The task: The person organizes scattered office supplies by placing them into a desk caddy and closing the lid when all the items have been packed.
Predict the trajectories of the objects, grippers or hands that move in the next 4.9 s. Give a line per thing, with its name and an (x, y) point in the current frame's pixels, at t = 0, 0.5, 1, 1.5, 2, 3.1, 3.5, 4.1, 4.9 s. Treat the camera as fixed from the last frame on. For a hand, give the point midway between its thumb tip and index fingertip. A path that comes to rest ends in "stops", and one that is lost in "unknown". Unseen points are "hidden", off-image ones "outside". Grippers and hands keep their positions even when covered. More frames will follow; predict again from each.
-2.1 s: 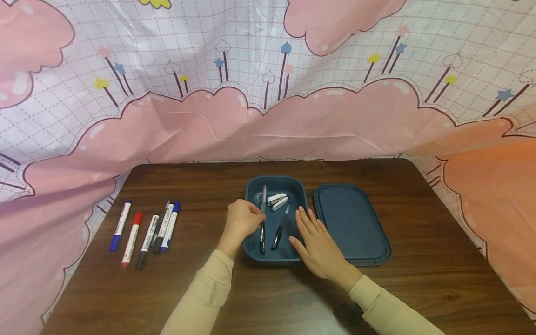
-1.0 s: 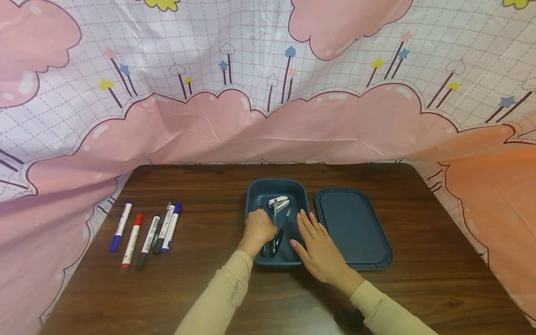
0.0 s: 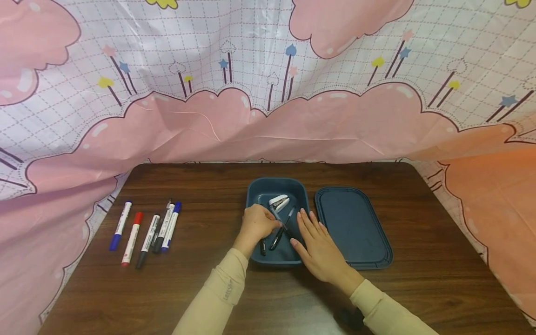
white marker with blue cap: (172, 226) (172, 226) (172, 226) (172, 226) (172, 226) (177, 227) (177, 220) (197, 186) (261, 193)
left hand: (283, 223) (269, 212) (240, 200) (207, 205) (181, 223) (181, 233) (183, 223) (201, 193) (263, 200)

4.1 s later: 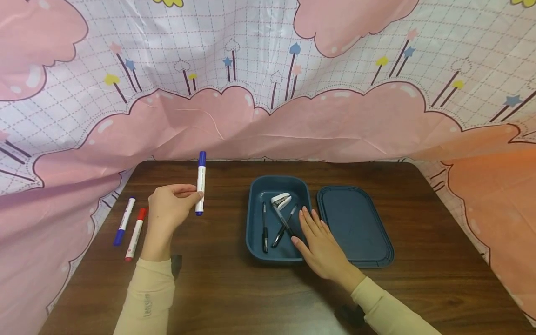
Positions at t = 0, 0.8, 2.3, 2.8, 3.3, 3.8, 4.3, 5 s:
white marker with blue cap: (201, 183) (264, 191) (282, 222) stops
left hand: (204, 190) (266, 198) (282, 219) (274, 202) (242, 185) (199, 192) (173, 205) (173, 215)

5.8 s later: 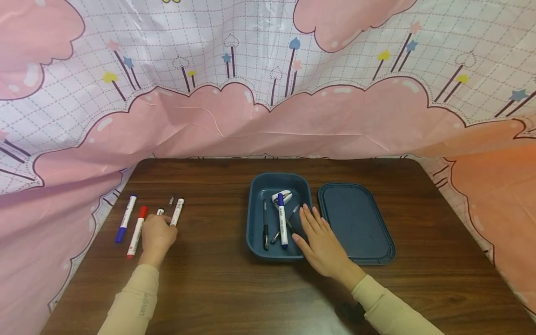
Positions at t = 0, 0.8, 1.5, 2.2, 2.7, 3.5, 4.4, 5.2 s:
white marker with black cap: (174, 221) (175, 222) (170, 212) (183, 196) (212, 189) (261, 199) (273, 216) (273, 223)
left hand: (176, 223) (177, 227) (174, 216) (185, 202) (214, 194) (263, 205) (275, 222) (276, 226)

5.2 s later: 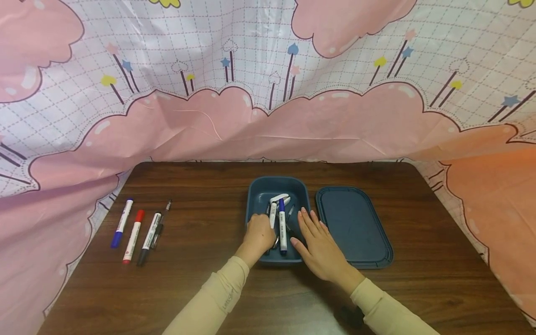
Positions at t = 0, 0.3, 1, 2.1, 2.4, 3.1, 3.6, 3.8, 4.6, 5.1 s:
left hand: (274, 229) (274, 223) (272, 209) (244, 188) (225, 191) (172, 205) (164, 217) (164, 220) (163, 232) (164, 233)

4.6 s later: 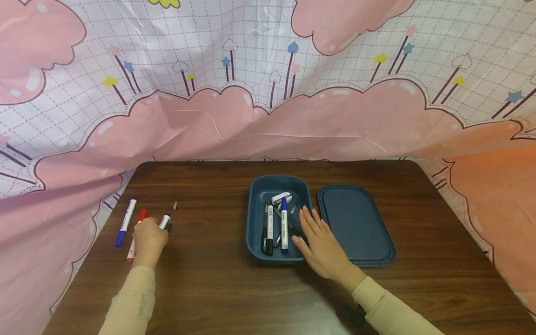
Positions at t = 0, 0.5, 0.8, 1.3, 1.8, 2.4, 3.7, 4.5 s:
white marker with black cap: (157, 234) (159, 236) (160, 236) (174, 216) (199, 203) (249, 204) (278, 228) (278, 231)
left hand: (166, 230) (167, 232) (166, 230) (181, 198) (207, 185) (256, 188) (282, 210) (281, 213)

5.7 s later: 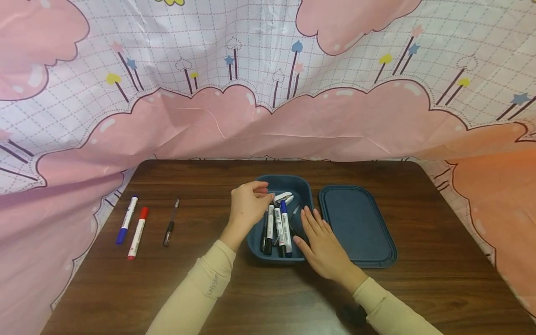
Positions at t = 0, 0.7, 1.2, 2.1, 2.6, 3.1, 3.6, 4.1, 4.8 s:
left hand: (275, 189) (250, 165) (218, 166) (184, 193) (177, 205) (177, 216) (178, 222) (180, 231) (173, 221)

